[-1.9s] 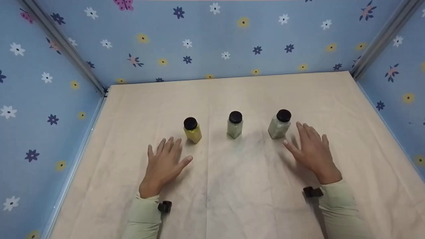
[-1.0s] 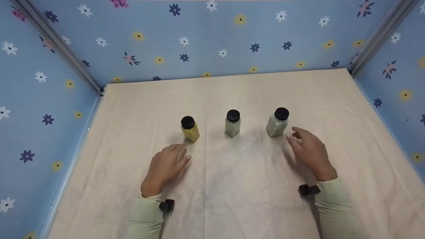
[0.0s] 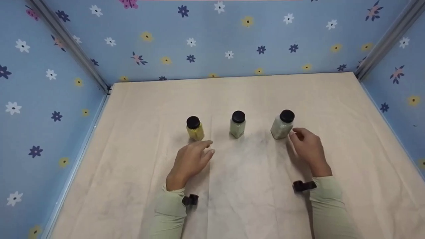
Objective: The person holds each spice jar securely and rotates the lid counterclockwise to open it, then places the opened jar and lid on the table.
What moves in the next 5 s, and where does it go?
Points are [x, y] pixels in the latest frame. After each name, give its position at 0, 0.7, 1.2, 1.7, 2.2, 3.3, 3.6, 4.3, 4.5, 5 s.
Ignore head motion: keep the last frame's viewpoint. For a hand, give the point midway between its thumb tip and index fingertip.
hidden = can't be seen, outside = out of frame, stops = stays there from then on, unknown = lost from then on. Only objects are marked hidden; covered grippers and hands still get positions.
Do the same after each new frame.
left hand: [208, 144] [227, 143] [233, 144] [243, 143] [252, 144] [262, 141] [266, 141] [272, 136] [272, 133] [275, 127]

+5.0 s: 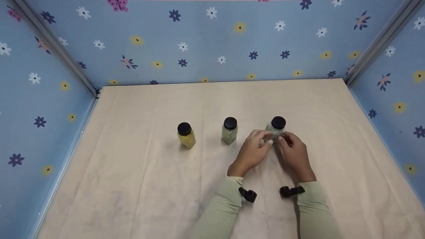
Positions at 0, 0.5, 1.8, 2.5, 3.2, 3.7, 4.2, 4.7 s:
left hand: [266, 134] [267, 129] [269, 118] stops

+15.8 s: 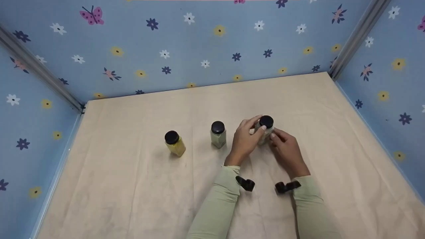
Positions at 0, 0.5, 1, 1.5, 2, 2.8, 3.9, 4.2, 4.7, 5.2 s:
black jar lid: [266, 121] [266, 121] [266, 121] [266, 120] [265, 119] [258, 123] [261, 135] [259, 142] [260, 149] [260, 152]
left hand: [258, 118] [257, 118] [261, 117] [262, 117] [261, 115] [254, 120] [258, 132] [256, 140] [256, 148] [257, 151]

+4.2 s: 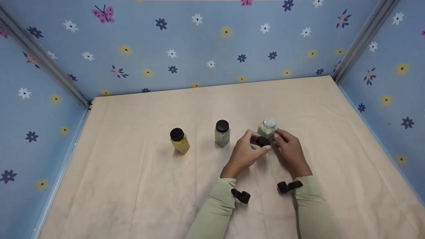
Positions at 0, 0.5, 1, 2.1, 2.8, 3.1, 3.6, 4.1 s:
black jar lid: [263, 141] [263, 149] [263, 152] [266, 156] [266, 159] [266, 161] [267, 162] [267, 164]
left hand: [260, 140] [260, 147] [261, 151] [265, 154] [263, 156] [262, 158] stops

